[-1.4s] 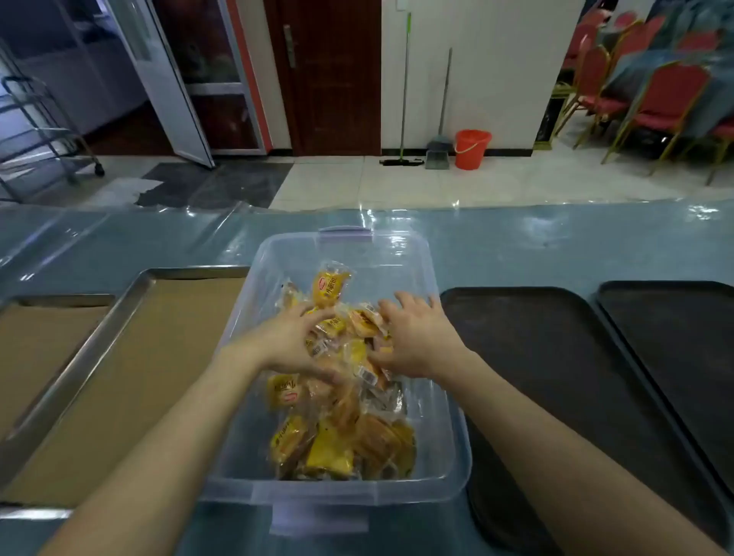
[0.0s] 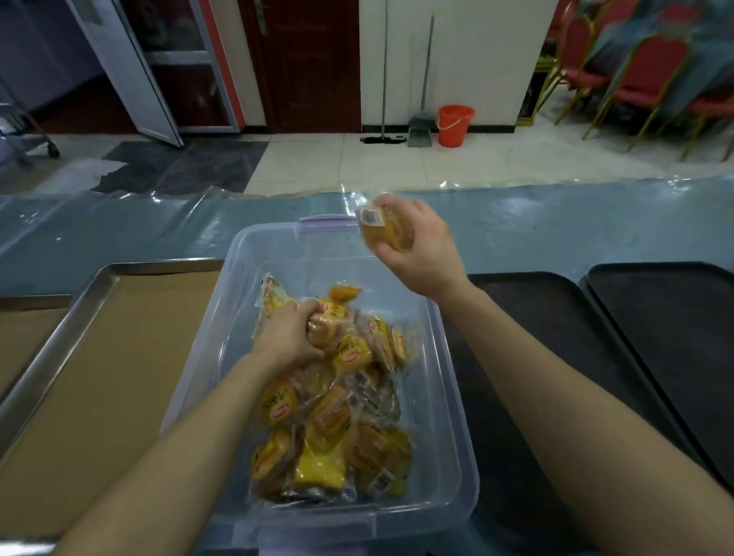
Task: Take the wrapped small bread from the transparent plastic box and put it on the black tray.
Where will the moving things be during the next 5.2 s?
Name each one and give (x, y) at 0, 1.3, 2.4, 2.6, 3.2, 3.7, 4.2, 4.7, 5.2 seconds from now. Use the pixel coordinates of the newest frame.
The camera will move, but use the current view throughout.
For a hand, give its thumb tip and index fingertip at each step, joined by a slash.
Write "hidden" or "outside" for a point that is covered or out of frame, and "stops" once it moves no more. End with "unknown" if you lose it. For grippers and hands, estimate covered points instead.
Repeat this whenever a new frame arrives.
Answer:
wrapped small bread bunch: (384, 227) (480, 409) (471, 408) stops
wrapped small bread bunch: (328, 322) (378, 272) (508, 400) (508, 400) (508, 400) (508, 400) (508, 400) (508, 400) hidden
wrapped small bread pair: hidden hidden hidden (277, 403) (275, 386) (282, 356) (342, 259) (546, 355) (531, 412)
wrapped small bread bunch: hidden hidden (388, 351) (388, 351) (378, 352) (385, 341) (418, 227) (595, 341) (559, 422)
left hand: (329, 359)/(325, 313) (409, 282)/(406, 260) (372, 283)/(366, 262) (340, 377)/(316, 311) (290, 405)/(313, 322) (284, 355)/(288, 336) (343, 254)/(335, 232) (538, 354)/(539, 333) (502, 419)/(529, 378)
right hand: (375, 241)/(379, 202) (474, 370)/(488, 324) (434, 268)/(434, 239) (347, 336)/(343, 263) (374, 366)/(352, 292) (381, 325)/(381, 317) (424, 201)/(428, 169) (596, 360)/(615, 313) (549, 458)/(552, 422)

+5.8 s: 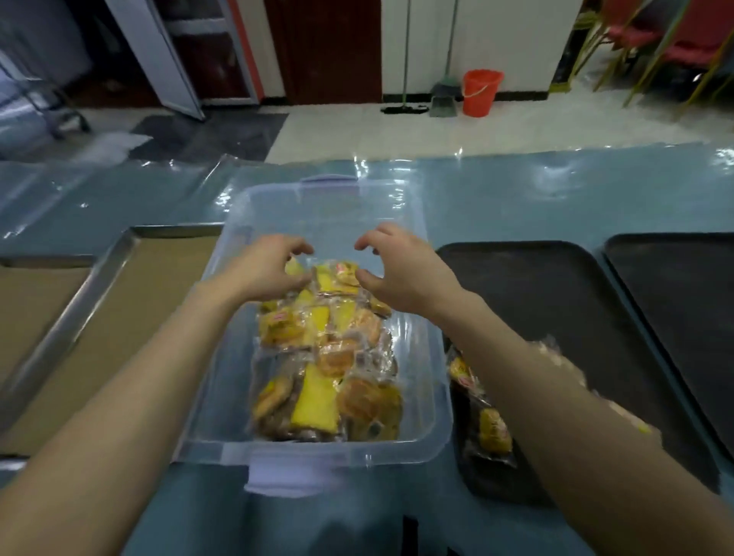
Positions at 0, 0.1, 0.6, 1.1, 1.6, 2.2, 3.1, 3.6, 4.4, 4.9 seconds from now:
wrapped small bread bunch: (274, 395) (274, 395) (274, 395) (270, 381) (328, 323) (360, 355) (408, 237) (569, 397) hidden hidden
wrapped small bread bunch: (362, 400) (362, 400) (362, 400) (367, 363) (373, 270) (397, 236) (537, 230) (648, 401) hidden hidden
wrapped yellow toast slice: hidden hidden hidden (374, 411) (378, 334) (397, 352) stops
left hand: (313, 282)/(311, 251) (296, 350)/(298, 281) (285, 372)/(309, 301) (291, 369)/(276, 350) (333, 313)/(323, 300) (371, 344)/(372, 326) (404, 233)/(383, 236) (575, 393)/(561, 367) (372, 275)/(359, 251) (300, 322)/(300, 304)
right hand: (354, 271)/(356, 243) (331, 326)/(331, 269) (356, 409)/(333, 329) (369, 357)/(377, 344) (382, 262)/(391, 270) (405, 227)/(417, 237) (541, 219)/(548, 219) (638, 395)/(641, 382) (460, 264)/(458, 253) (388, 293)/(377, 265)

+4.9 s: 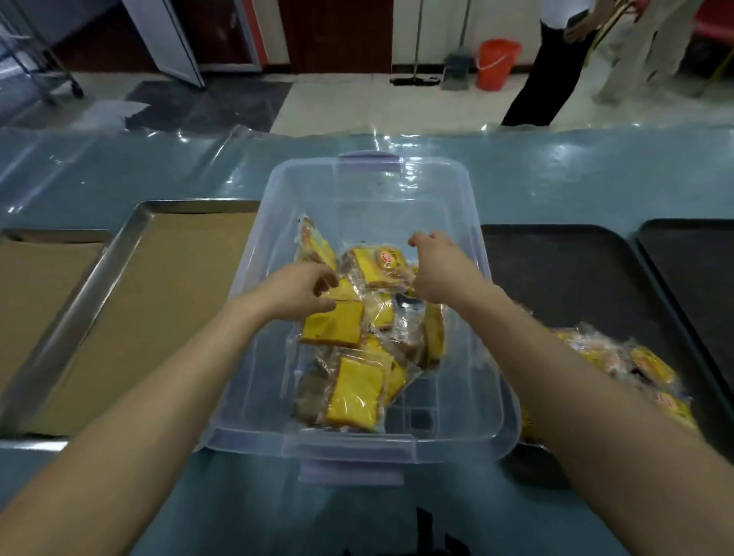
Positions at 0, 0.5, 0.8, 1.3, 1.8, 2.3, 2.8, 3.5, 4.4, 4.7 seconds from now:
wrapped small bread: (390, 260) (391, 263) (384, 272) (370, 201) (611, 334) hidden hidden hidden hidden hidden
wrapped small bread: hidden hidden hidden (442, 153) (708, 371) (661, 403) hidden hidden hidden hidden
wrapped yellow toast bunch: (317, 249) (317, 249) (317, 249) (317, 249) (317, 249) (317, 249) (317, 249) (315, 267) (339, 251) (353, 246)
wrapped yellow toast bunch: (336, 321) (336, 321) (336, 321) (336, 321) (336, 321) (336, 321) (336, 321) (338, 305) (390, 227) (420, 203)
left hand: (337, 305)/(334, 286) (393, 286)/(391, 239) (388, 290)/(383, 257) (402, 209)/(375, 206) (625, 385)/(621, 317) (584, 380)/(613, 337) (443, 231)/(442, 207) (317, 275)/(331, 249) (337, 219)/(335, 222) (340, 217)/(337, 221)
right hand: (428, 276)/(416, 247) (414, 294)/(418, 266) (404, 302)/(411, 277) (422, 173)/(449, 128) (667, 379)/(728, 353) (624, 430)/(687, 376) (537, 228)/(542, 206) (328, 326)/(388, 260) (393, 237)/(418, 180) (418, 211)/(452, 155)

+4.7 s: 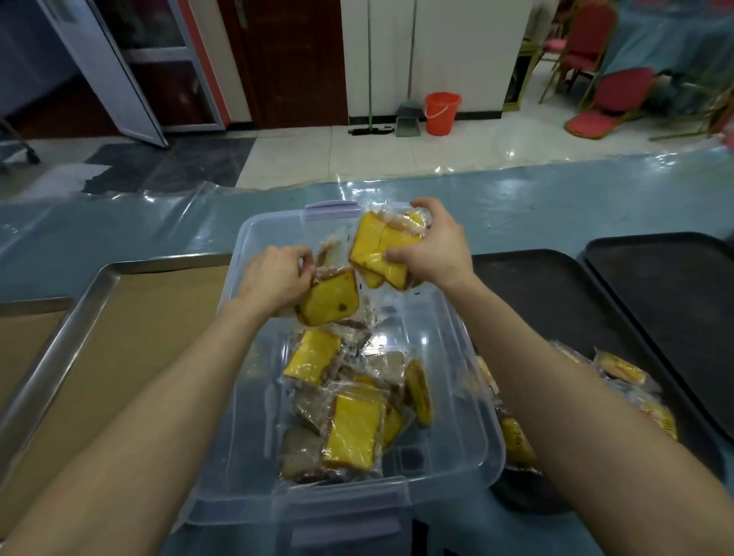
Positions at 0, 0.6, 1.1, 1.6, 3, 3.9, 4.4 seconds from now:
wrapped yellow toast bunch: (328, 291) (568, 239) outside (711, 371) stops
wrapped yellow toast bunch: (387, 248) (730, 222) outside outside stops
wrapped yellow toast bunch: (313, 355) hidden hidden hidden (324, 341) (357, 416) (363, 285)
wrapped yellow toast slice: (419, 392) hidden hidden hidden (422, 394) (388, 307) (434, 223)
left hand: (313, 265)/(311, 269) (577, 209)/(566, 212) outside (716, 334)/(694, 331) (334, 341)/(314, 335) (365, 421)/(359, 395) (354, 285)/(322, 252)
right hand: (386, 254)/(411, 202) outside outside outside (405, 356)/(401, 347) (397, 278)/(388, 268) (481, 205)/(486, 202)

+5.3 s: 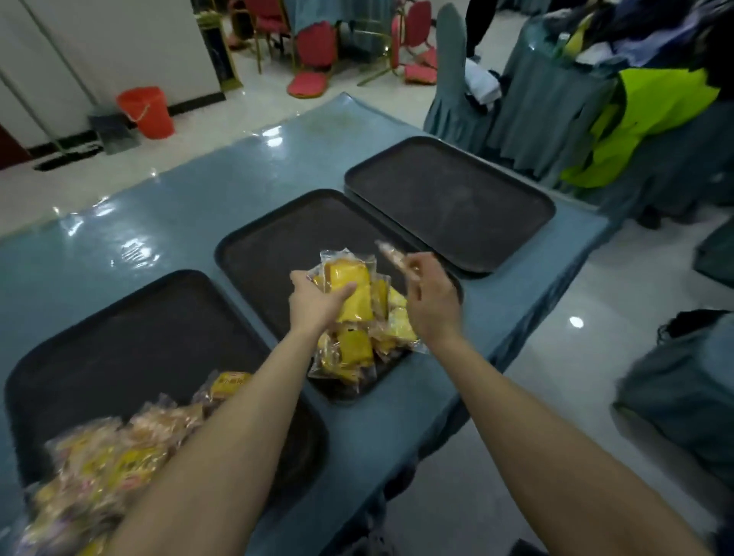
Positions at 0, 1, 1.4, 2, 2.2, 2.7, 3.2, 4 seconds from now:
wrapped yellow toast bunch: (349, 291) (362, 302) stops
left hand: (357, 287)/(316, 279) outside outside outside outside outside outside outside
right hand: (410, 276)/(408, 270) outside outside outside outside outside outside outside

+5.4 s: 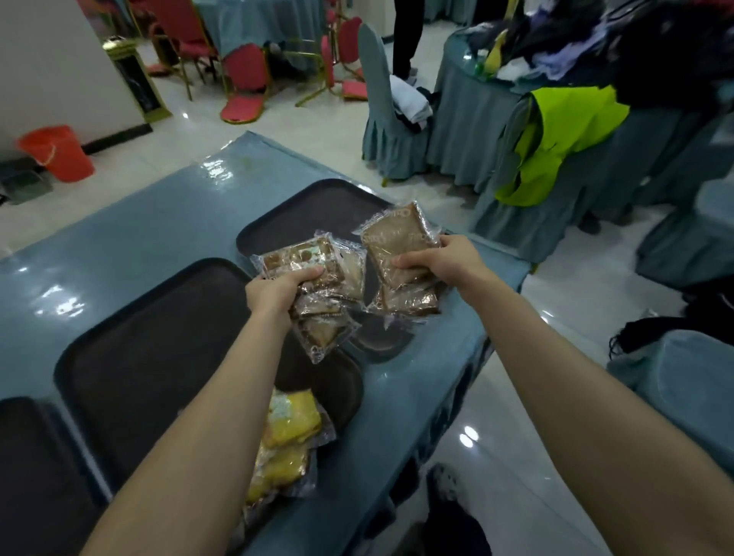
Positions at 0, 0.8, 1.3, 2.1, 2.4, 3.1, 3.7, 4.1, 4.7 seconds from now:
wrapped brown toast bunch: (314, 289) (364, 310) (362, 311) (362, 311) hidden hidden hidden hidden hidden
wrapped brown toast bunch: (401, 261) (415, 253) (422, 247) (293, 374) hidden hidden hidden hidden hidden
left hand: (327, 271)/(300, 276) (353, 290)/(320, 293) (349, 297)/(327, 285) outside outside unknown
right hand: (394, 269)/(410, 259) (403, 275)/(419, 271) (383, 259)/(385, 246) outside outside unknown

